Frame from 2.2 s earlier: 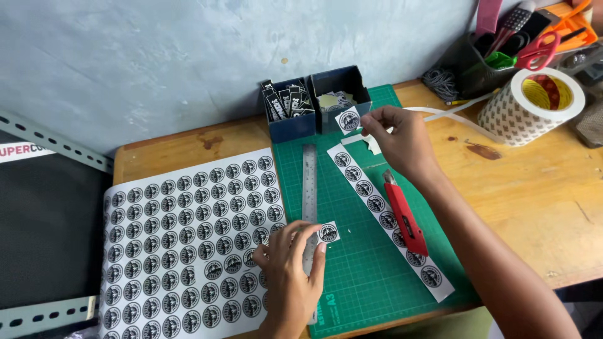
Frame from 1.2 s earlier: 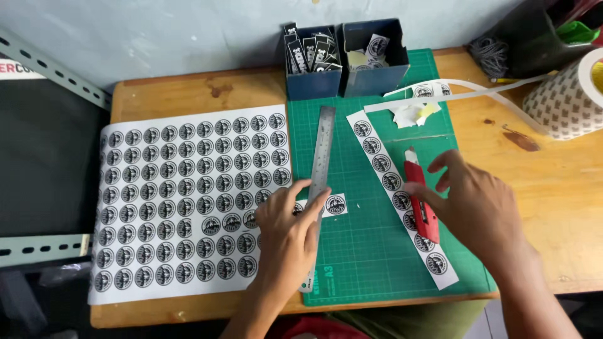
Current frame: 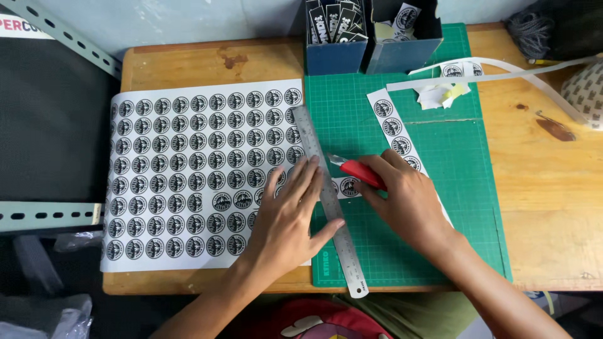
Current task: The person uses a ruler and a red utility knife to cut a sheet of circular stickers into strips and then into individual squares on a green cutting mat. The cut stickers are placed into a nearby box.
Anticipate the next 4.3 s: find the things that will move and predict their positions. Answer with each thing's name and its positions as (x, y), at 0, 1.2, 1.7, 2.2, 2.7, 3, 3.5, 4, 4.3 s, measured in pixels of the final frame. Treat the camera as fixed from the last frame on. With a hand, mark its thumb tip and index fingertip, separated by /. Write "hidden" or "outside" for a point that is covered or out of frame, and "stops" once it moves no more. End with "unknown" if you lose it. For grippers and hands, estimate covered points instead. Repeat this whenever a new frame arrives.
red utility knife: (366, 173) (365, 177) (365, 177) (379, 159) (355, 202) (350, 202) (344, 201) (345, 216) (355, 229)
right hand: (358, 185)/(357, 165) (349, 187)/(358, 167) (349, 189)/(358, 167) (372, 179)/(376, 146) (353, 222)/(351, 177) (348, 221)/(346, 177) (343, 225)/(348, 179) (347, 249)/(351, 200) (353, 249)/(352, 200)

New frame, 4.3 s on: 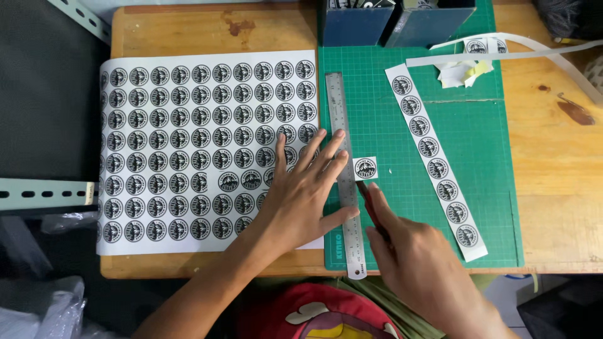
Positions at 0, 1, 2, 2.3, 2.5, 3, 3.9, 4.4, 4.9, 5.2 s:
steel ruler: (346, 177) (344, 179) (347, 178) (348, 158) (355, 124) (350, 118) (377, 120) (364, 151) stops
red utility knife: (375, 213) (448, 169) (448, 169) (448, 169) (448, 169) (448, 169) hidden hidden (427, 147) (423, 139)
short strip of round stickers: (268, 178) (255, 179) (317, 163) (321, 144) (315, 124) (313, 127) (329, 143) (330, 144) (293, 157) (289, 153)
square-cut logo sticker: (366, 169) (366, 170) (368, 168) (369, 151) (379, 124) (410, 85) hidden hidden hidden hidden
left hand: (362, 208)/(347, 155) (336, 171)/(330, 146) (344, 169)/(329, 165) (347, 148)/(339, 144) (347, 124)/(346, 123) (338, 123)/(340, 126) (364, 131)/(364, 130) (340, 140)/(341, 104) (331, 165)/(352, 128) (325, 164)/(349, 124)
right hand: (370, 233)/(369, 183) (368, 177)/(370, 159) (368, 178)/(370, 145) (369, 164)/(372, 137) (378, 122)/(380, 104) (419, 84)/(421, 68) (384, 152)/(377, 142) (379, 149)/(381, 152) (417, 169)/(436, 144) (428, 161)/(428, 150)

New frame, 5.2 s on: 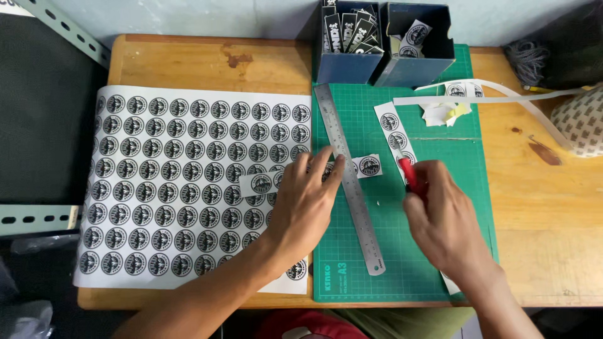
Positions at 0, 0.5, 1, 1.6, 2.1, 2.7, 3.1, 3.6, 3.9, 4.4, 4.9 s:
red utility knife: (410, 177) (360, 224) (362, 228) (363, 227) (363, 226) (364, 225) (399, 130) (399, 128) (395, 131) (366, 159) (357, 161)
short strip of round stickers: (281, 180) (269, 179) (267, 179) (273, 177) stops
left hand: (316, 194)/(340, 156) (318, 172)/(337, 155) (340, 176)/(340, 150) (352, 188)/(339, 150) (352, 188)/(339, 150) (352, 188)/(339, 148) (361, 199)/(341, 159) (362, 207)/(342, 158) (367, 214)/(342, 159) stops
right hand: (414, 196)/(414, 185) (358, 231)/(357, 188) (358, 236)/(359, 192) (359, 237)/(359, 192) (356, 236)/(359, 193) (358, 235)/(358, 192) (380, 149)/(375, 127) (381, 147)/(381, 123) (379, 150)/(384, 113) (367, 181)/(363, 142) (361, 185)/(358, 147)

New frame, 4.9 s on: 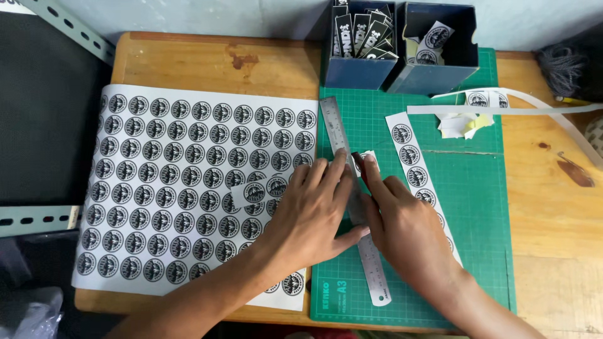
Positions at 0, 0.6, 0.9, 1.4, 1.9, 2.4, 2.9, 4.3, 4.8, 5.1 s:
red utility knife: (363, 175) (363, 188) (386, 223) (414, 179) hidden hidden hidden (431, 199) stops
short strip of round stickers: (276, 186) (276, 186) (276, 186) (276, 186) (276, 186) (276, 186) (276, 186) (254, 194) (255, 195) (323, 173)
square-cut logo sticker: hidden (365, 162) (365, 162) (365, 162) (365, 162) (365, 163) (366, 162) (350, 159) (367, 147) (440, 86)
left hand: (368, 229)/(349, 172) (367, 225)/(348, 177) (370, 228)/(349, 170) (365, 234)/(342, 177) (364, 233)/(342, 177) (363, 233)/(344, 176) (363, 231)/(343, 177) (340, 164)/(340, 176) (340, 167)/(341, 168) (325, 179)/(331, 162)
right hand: (366, 199)/(366, 158) (370, 220)/(369, 180) (382, 240)/(379, 196) (414, 194)/(419, 167) (384, 176)/(364, 137) (378, 177)/(357, 139) (375, 171)/(353, 135) (357, 180)/(355, 139) (369, 165)/(374, 130) (430, 109)/(452, 71)

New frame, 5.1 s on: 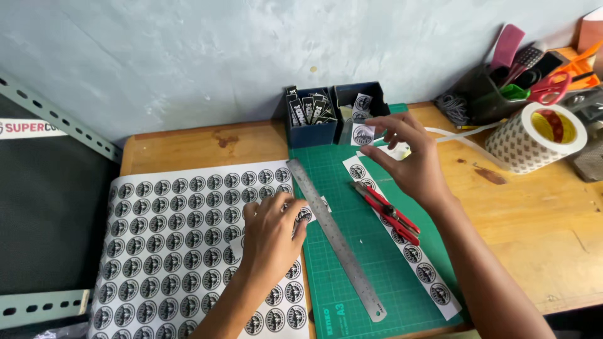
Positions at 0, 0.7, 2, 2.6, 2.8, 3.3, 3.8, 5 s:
steel ruler: (334, 236) (334, 236) (328, 226) stops
short strip of round stickers: (301, 217) (305, 209) (298, 211) (264, 233) stops
left hand: (303, 220)/(305, 205) (314, 215)/(301, 202) (310, 217)/(317, 199) (332, 228)/(318, 199) (333, 228)/(317, 198) (333, 230)/(318, 198) (333, 230)/(319, 198) (337, 240)/(322, 201)
right hand: (362, 150)/(367, 124) (368, 222)/(368, 219) (337, 257)/(336, 230) stops

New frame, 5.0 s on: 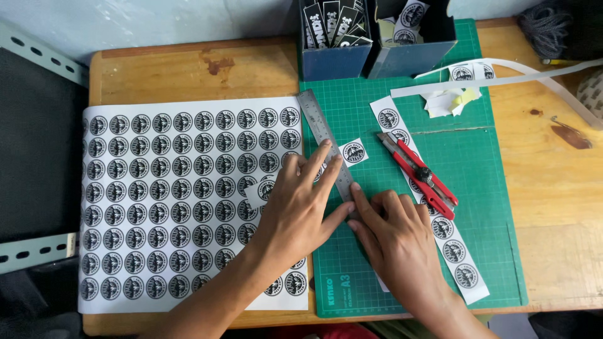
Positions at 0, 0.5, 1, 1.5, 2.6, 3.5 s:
red utility knife: (420, 174) (420, 174) (420, 174) (420, 174) (368, 169) (359, 180)
left hand: (353, 203)/(339, 155) (354, 202)/(335, 155) (356, 205)/(338, 155) (360, 206)/(338, 161) stops
right hand: (351, 223)/(353, 186) (351, 220)/(354, 184) (353, 220)/(354, 184) (416, 180)/(434, 143) (382, 188)/(360, 142) (379, 216)/(363, 175)

